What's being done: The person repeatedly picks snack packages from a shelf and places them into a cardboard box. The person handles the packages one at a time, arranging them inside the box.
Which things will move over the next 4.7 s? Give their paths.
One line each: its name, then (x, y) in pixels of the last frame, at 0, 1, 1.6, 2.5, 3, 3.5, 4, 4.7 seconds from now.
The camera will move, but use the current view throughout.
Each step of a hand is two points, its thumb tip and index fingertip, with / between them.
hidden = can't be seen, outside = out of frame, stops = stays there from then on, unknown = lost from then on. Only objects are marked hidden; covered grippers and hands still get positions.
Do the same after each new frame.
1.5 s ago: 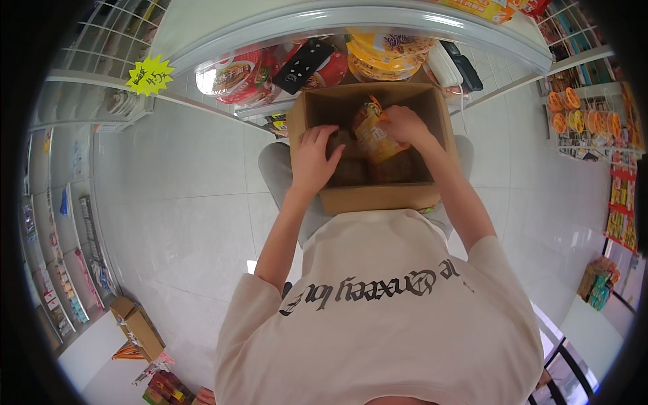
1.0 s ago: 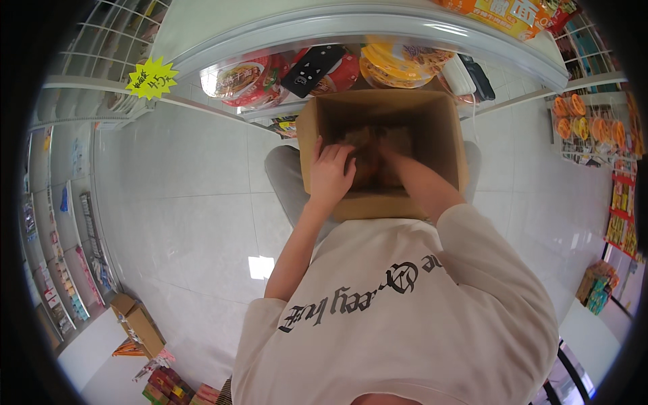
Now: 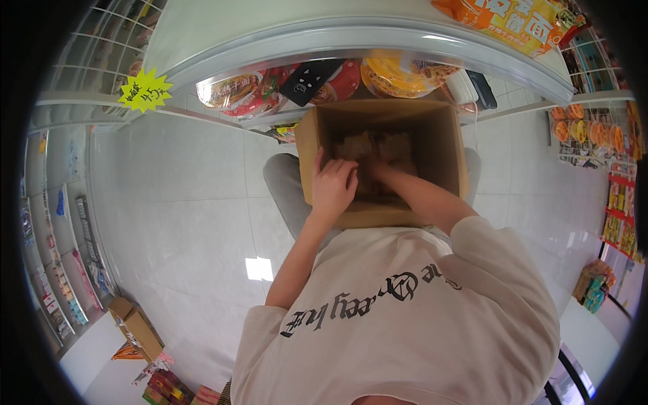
orange noodle packet: hidden hidden hidden outside (355, 157) (416, 153) (395, 144) (393, 148)
left hand: (352, 171)/(354, 167) (350, 170)/(353, 167) (328, 3)/outside outside (301, 158)/(293, 145) (368, 191)/(366, 181) (368, 190)/(365, 189) (367, 193)/(366, 191)
right hand: (365, 172)/(366, 169) (360, 175)/(355, 168) (377, 194)/(380, 180) (377, 186)/(377, 175) (393, 197)/(401, 154) (423, 164)/(438, 155) (393, 147)/(406, 134) (390, 150)/(394, 141)

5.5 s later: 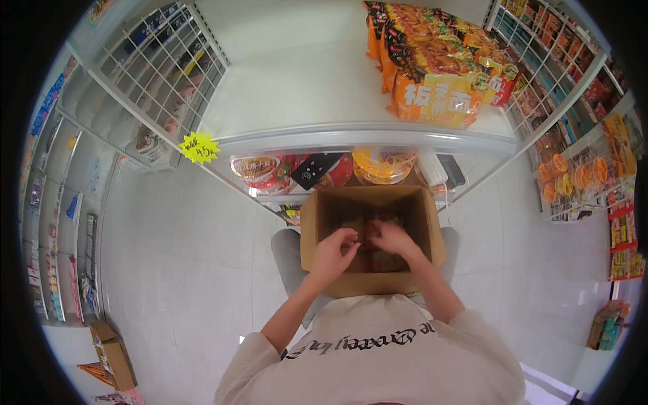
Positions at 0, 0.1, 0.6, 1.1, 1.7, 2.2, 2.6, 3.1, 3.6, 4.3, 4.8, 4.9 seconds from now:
orange noodle packet: (435, 95) (435, 95) (442, 90) (444, 107) (370, 233) (389, 245) (393, 255) (390, 259) (387, 258) (399, 251) stops
orange noodle packet: hidden hidden hidden (454, 72) (454, 72) (454, 72) (454, 72) (454, 72) (454, 72) (454, 72) (436, 73) (437, 78)
left hand: (359, 242)/(357, 236) (364, 223)/(359, 218) (425, 98)/(392, 68) (424, 126)/(409, 89) (351, 247)/(342, 234) (353, 257)/(350, 255) (352, 257)/(351, 257) (351, 257)/(351, 257) (351, 259)/(349, 259) (370, 162)/(367, 145) (419, 73)/(394, 59) (418, 75)/(401, 64)
right hand: (372, 239)/(371, 225) (373, 251)/(374, 238) (377, 254)/(378, 245) (377, 252)/(380, 241) (386, 239)/(388, 231) (388, 241)/(392, 236) (398, 245)/(401, 240) (387, 255)/(388, 250) (382, 248)/(383, 242) (371, 261)/(371, 248) stops

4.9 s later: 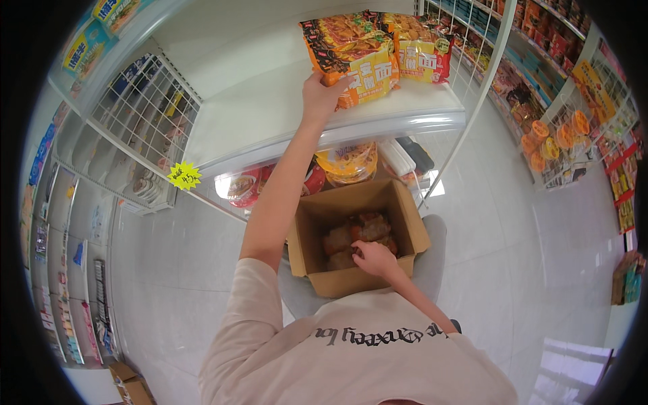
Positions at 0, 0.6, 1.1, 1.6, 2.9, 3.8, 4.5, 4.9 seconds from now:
orange noodle packet: (358, 75) (334, 201) (344, 240) (358, 228) (343, 238) stops
orange noodle packet: hidden hidden hidden hidden hidden (348, 59) (352, 59) (360, 66)
left hand: (349, 78)/(335, 73) (294, 205)/(283, 194) (326, 249)/(316, 244) (323, 248)/(319, 236) (321, 249)/(323, 245) (324, 83)/(309, 73) (345, 68)/(316, 62) (344, 75)/(323, 53)
right hand: (355, 256)/(355, 247) (362, 236)/(360, 227) (362, 233)/(363, 227) (363, 213)/(373, 216) (350, 254)/(351, 244) stops

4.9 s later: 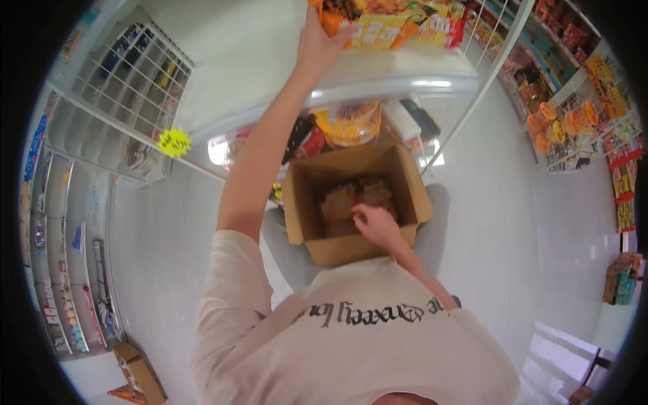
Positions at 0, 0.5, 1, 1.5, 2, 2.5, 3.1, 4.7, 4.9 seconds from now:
orange noodle packet: (371, 20) (329, 163) (359, 203) (344, 222) (339, 224) stops
orange noodle packet: hidden hidden hidden hidden hidden hidden (350, 14) (298, 146) (341, 198)
left hand: (352, 31)/(329, 7) (307, 175)/(277, 151) (322, 211)/(317, 197) (320, 212)/(319, 203) (319, 213)/(320, 207) (318, 214)/(320, 208) (319, 211)/(318, 203) (279, 158)/(252, 141) (326, 205)/(309, 185)
right hand: (355, 218)/(354, 210) (360, 184)/(372, 150) (363, 195)/(369, 189) (346, 221)/(350, 212) (344, 225)/(341, 208) (350, 229)/(347, 216) (342, 208)/(334, 197) (364, 211)/(369, 184) (359, 214)/(363, 186)

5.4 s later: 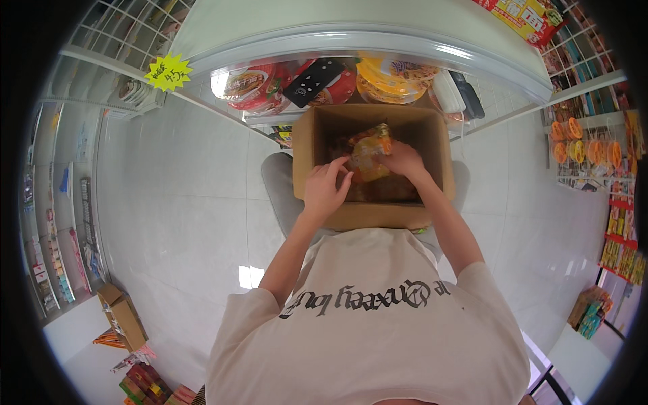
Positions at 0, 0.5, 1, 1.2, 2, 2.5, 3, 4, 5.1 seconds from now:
orange noodle packet: (370, 153) (352, 152) stops
orange noodle packet: hidden hidden hidden outside outside outside (397, 72) (353, 175) (352, 183)
left hand: (348, 175)/(347, 160) (350, 177)/(348, 171) (351, 173)/(351, 169) (344, 172)/(345, 166) outside outside (369, 78)/(322, 19) (342, 159)/(333, 141) (339, 162)/(337, 151)
right hand: (373, 159)/(382, 149) (359, 158)/(371, 153) (348, 153)/(351, 139) (350, 163)/(350, 147) (375, 182)/(381, 176) (374, 182)/(380, 176) (412, 171)/(427, 144) (352, 168)/(363, 158) (357, 193)/(350, 185)

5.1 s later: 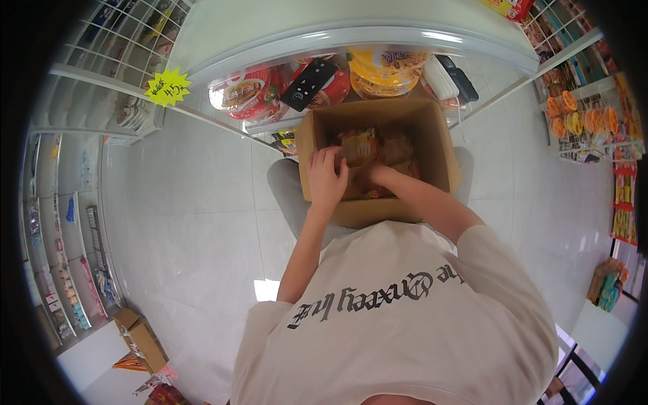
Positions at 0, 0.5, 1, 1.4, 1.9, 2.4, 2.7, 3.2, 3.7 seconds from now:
red and yellow noodle packet: outside outside outside outside (494, 25) (405, 150) (403, 147) stops
left hand: (345, 158)/(342, 148) (344, 158)/(343, 149) (438, 17)/outside outside (456, 32)/outside (371, 168)/(357, 143) (371, 181)/(368, 171) stops
right hand: (365, 190)/(358, 183) (359, 181)/(351, 176) (383, 177)/(386, 168) (387, 172)/(388, 166) (418, 156)/(420, 138) (417, 149)/(426, 136) (406, 141)/(414, 136) (401, 152)/(410, 128) (392, 156)/(393, 129)

